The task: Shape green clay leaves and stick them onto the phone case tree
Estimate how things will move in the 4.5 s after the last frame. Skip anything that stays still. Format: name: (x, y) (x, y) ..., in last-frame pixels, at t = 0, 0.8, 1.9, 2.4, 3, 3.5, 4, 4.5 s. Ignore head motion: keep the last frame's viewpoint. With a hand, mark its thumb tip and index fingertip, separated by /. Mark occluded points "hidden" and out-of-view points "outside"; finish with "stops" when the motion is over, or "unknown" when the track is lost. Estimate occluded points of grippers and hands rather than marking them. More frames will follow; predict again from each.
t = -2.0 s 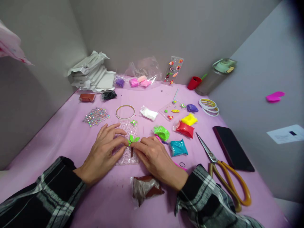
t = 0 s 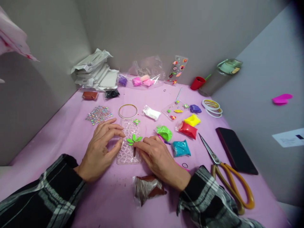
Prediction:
left hand: (121, 138)/(125, 138) (117, 136)/(121, 133) (112, 177)/(119, 168) (144, 168)/(149, 169) (142, 151)/(140, 145) (158, 126)/(161, 126) (158, 131)/(161, 133) (161, 132)/(160, 128)
right hand: (139, 149)/(133, 149) (144, 143)/(140, 144) (179, 153)/(176, 137) (174, 160)/(173, 142) (181, 150)/(175, 137) (166, 136)/(164, 129) (165, 137)/(165, 128) (168, 137)/(166, 128)

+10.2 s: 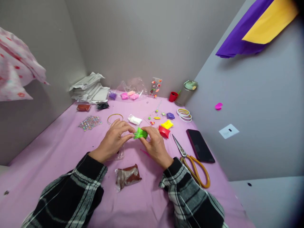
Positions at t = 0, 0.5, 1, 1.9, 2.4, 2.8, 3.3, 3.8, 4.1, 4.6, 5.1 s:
green clay packet: (140, 134) (141, 133) (140, 133) (140, 132) (149, 132) (151, 137) stops
left hand: (134, 134)/(135, 135) (132, 128)/(130, 131) (133, 129)/(128, 139) (133, 130)/(129, 137) (130, 124)/(131, 124) (133, 127)/(131, 131) (135, 129)/(135, 128) (135, 128)/(136, 127) (136, 129)/(136, 127) (130, 123)/(126, 136) (132, 125)/(135, 125)
right hand: (141, 136)/(139, 131) (141, 136)/(140, 130) (140, 136)/(139, 130) (138, 137)/(138, 132) (146, 134)/(148, 127) (141, 133)/(139, 133) stops

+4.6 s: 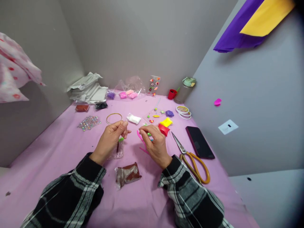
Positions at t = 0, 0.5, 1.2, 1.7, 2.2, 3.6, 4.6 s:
small green clay piece: hidden hidden (131, 125) (130, 125) hidden hidden (135, 132)
left hand: (128, 121)/(125, 135) (130, 124)/(133, 124) (131, 125)/(132, 125) (131, 125)/(133, 122) (130, 125)/(129, 130) (131, 124)/(128, 132) (134, 128)/(133, 136)
right hand: (141, 131)/(139, 132) (142, 131)/(139, 132) (141, 131)/(139, 132) (141, 131)/(138, 133) (141, 131)/(138, 133) (142, 131)/(139, 133) (136, 135)/(137, 133)

